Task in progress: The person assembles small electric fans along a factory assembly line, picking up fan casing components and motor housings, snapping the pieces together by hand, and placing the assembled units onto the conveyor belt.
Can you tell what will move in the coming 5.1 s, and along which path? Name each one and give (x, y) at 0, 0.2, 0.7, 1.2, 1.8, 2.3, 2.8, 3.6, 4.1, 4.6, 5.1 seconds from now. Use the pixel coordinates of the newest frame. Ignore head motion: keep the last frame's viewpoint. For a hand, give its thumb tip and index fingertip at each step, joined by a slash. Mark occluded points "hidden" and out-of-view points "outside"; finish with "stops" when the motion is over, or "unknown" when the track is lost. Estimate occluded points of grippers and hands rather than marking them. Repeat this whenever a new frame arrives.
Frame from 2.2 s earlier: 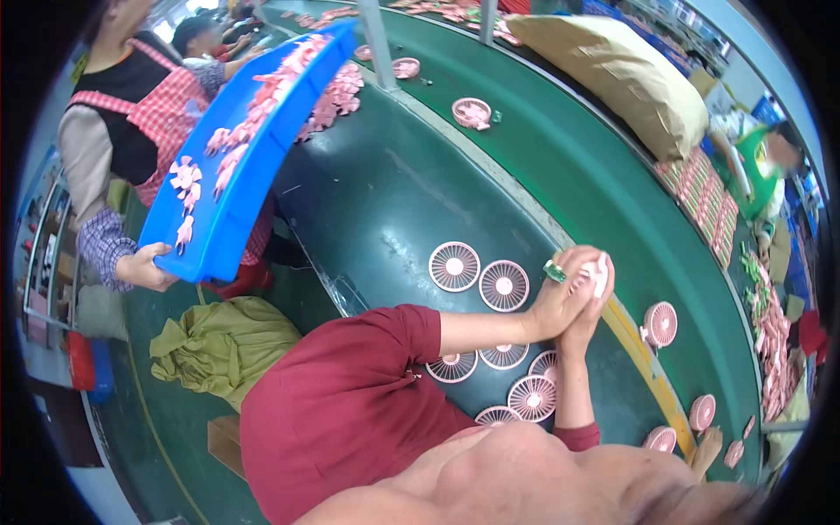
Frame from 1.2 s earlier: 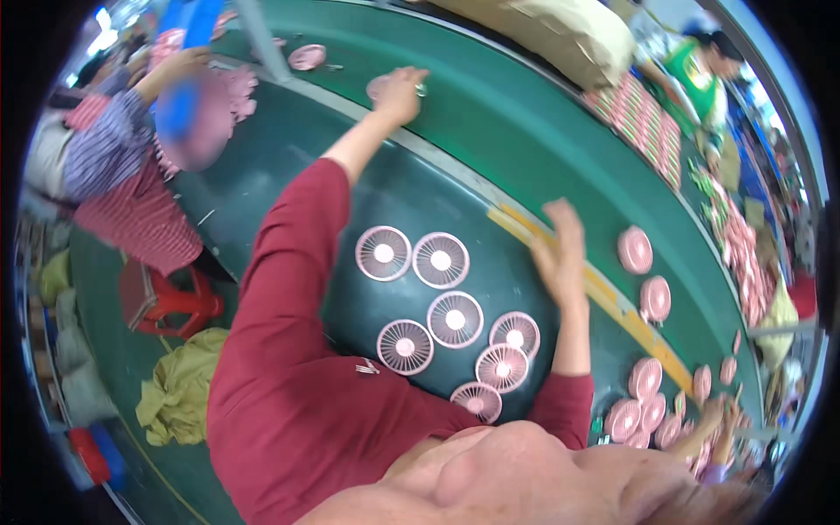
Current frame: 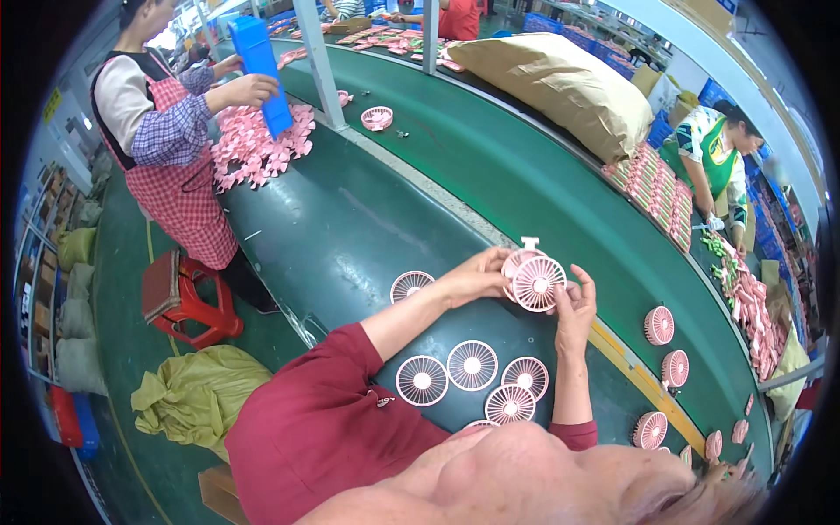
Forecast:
pink fan motor housing: (522, 270) (536, 284) (537, 294) (560, 291) (620, 281) (636, 303) stops
pink fan motor housing: (377, 118) (377, 118) (377, 118) (377, 118) (377, 118) (407, 134) (437, 164) (520, 264) (481, 265) (491, 250) (572, 262)
round pink fan grille: (539, 283) (545, 290) (547, 295) (569, 290) (624, 282) (640, 303) stops
round pink fan grille: (412, 289) (412, 289) (412, 289) (412, 289) (412, 289) (412, 292) (473, 292) (554, 271) (515, 273) (512, 254) (577, 261)
left hand: (509, 277)/(517, 254) (515, 269)/(520, 265) (528, 261)/(545, 263) (563, 309)/(558, 265) (458, 187)/(461, 159) (435, 155)/(448, 139) (458, 157)/(457, 150) (545, 273)/(555, 248) (532, 246)/(541, 258) (532, 262)/(527, 254) (439, 167)/(432, 145)
right hand: (557, 285)/(568, 267) (549, 290)/(561, 268) (516, 313)/(558, 263) (575, 298)/(547, 277) (614, 289)/(635, 276) (431, 336)/(411, 293) (482, 307)/(485, 295) (565, 275)/(580, 249) (517, 296)/(552, 251) (539, 277)/(548, 252) (551, 322)/(563, 293)

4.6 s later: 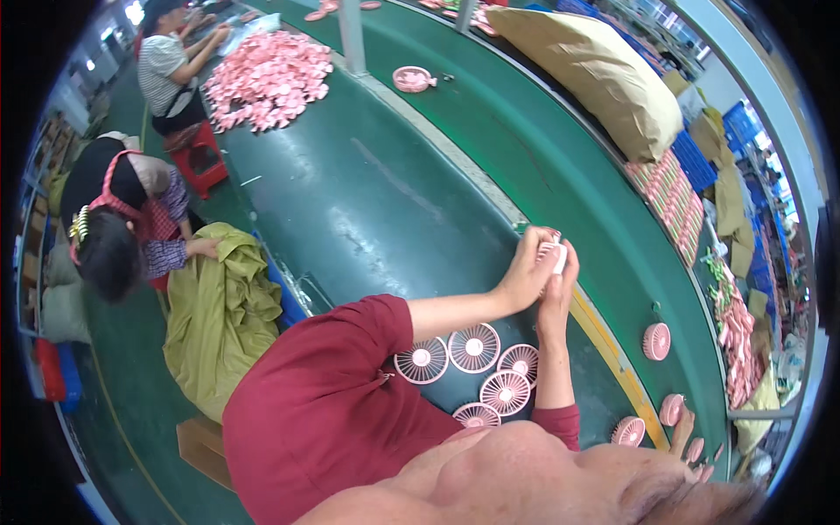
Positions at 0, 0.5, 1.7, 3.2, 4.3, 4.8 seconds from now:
pink fan motor housing: (550, 256) (641, 373) stops
pink fan motor housing: (412, 79) (412, 79) (518, 180) (541, 273) (618, 330) (618, 330)
round pink fan grille: (559, 257) (644, 372) stops
round pink fan grille: (474, 346) (474, 346) (566, 288) (567, 273) (623, 329) (623, 329)
left hand: (553, 253)/(548, 243) (466, 133)/(463, 108) (521, 182)/(522, 166) (568, 275)/(570, 250) (534, 248)/(536, 246) (533, 247)/(535, 246)
right hand: (560, 271)/(569, 245) (559, 316)/(575, 289) (575, 285)/(568, 274) (567, 279)/(580, 254) (597, 291)/(609, 282) (593, 291)/(599, 285)

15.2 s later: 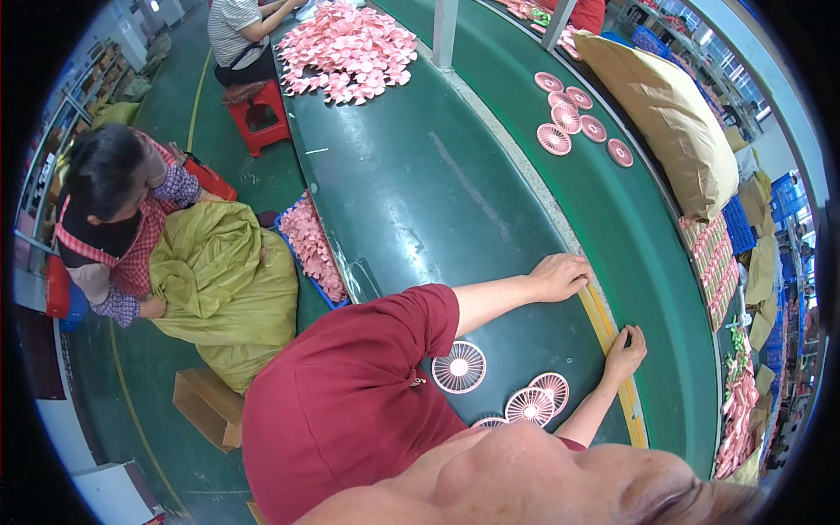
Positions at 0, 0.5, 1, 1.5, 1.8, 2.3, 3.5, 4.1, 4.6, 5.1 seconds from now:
round pink fan grille: (554, 139) (554, 139) (554, 139) (554, 139) (554, 139) (554, 139) (554, 139) (554, 139) (621, 261) (493, 341)
round pink fan grille: (566, 118) (566, 118) (566, 118) (566, 118) (566, 118) (566, 118) (566, 118) (566, 118) (610, 223) (532, 317)
round pink fan grille: (593, 129) (593, 129) (593, 129) (593, 129) (593, 129) (593, 129) (593, 129) (631, 191) (629, 232) (565, 375)
round pink fan grille: (619, 152) (619, 152) (619, 152) (619, 152) (619, 152) (619, 152) (619, 152) (652, 215) (652, 235) (622, 295)
round pink fan grille: (562, 102) (562, 102) (562, 102) (562, 102) (562, 102) (562, 102) (562, 102) (562, 102) (562, 102) (621, 175)
left hand: (580, 280)/(582, 280) (581, 281)/(583, 280) (581, 281)/(583, 279) (581, 281)/(581, 280) (581, 281)/(582, 281) (580, 282)/(581, 281) (583, 277)/(584, 276) (573, 262)/(577, 257) (581, 261)/(585, 252) (561, 220)/(569, 221)

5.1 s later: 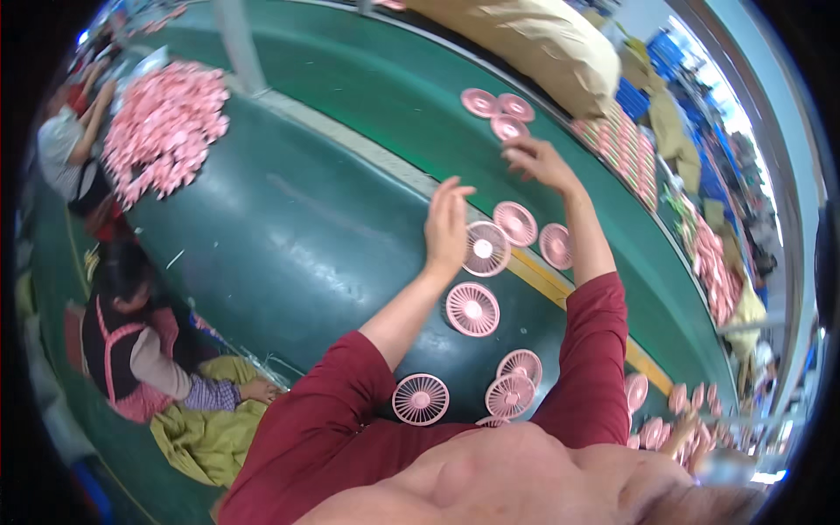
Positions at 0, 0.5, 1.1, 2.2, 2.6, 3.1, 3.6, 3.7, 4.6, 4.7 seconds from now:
round pink fan grille: (556, 245) hidden hidden (606, 276) (595, 298) (576, 333) (580, 335) (587, 333) (580, 317) (584, 314)
round pink fan grille: (509, 129) (529, 230) (536, 237) (513, 312) stops
round pink fan grille: (480, 102) (480, 102) (509, 198) (493, 279) stops
round pink fan grille: (514, 108) (526, 125) (561, 238) (548, 328) stops
left hand: (457, 197)/(466, 192) (485, 206)/(486, 198) (474, 199)/(469, 183) (505, 228)/(511, 223) (512, 245)/(518, 239) (505, 234)/(511, 238) (507, 240)/(507, 249) (505, 236)/(509, 245) (448, 357)/(469, 309) (437, 373)/(462, 319)
right hand: (507, 156)/(501, 149) (519, 134)/(525, 126) (532, 188)/(537, 166) (587, 262)/(597, 249) (573, 268)/(570, 244) (572, 312)/(569, 296) (591, 317)/(592, 310) (601, 318)/(602, 311) (566, 303)/(589, 291) (565, 303)/(589, 292)

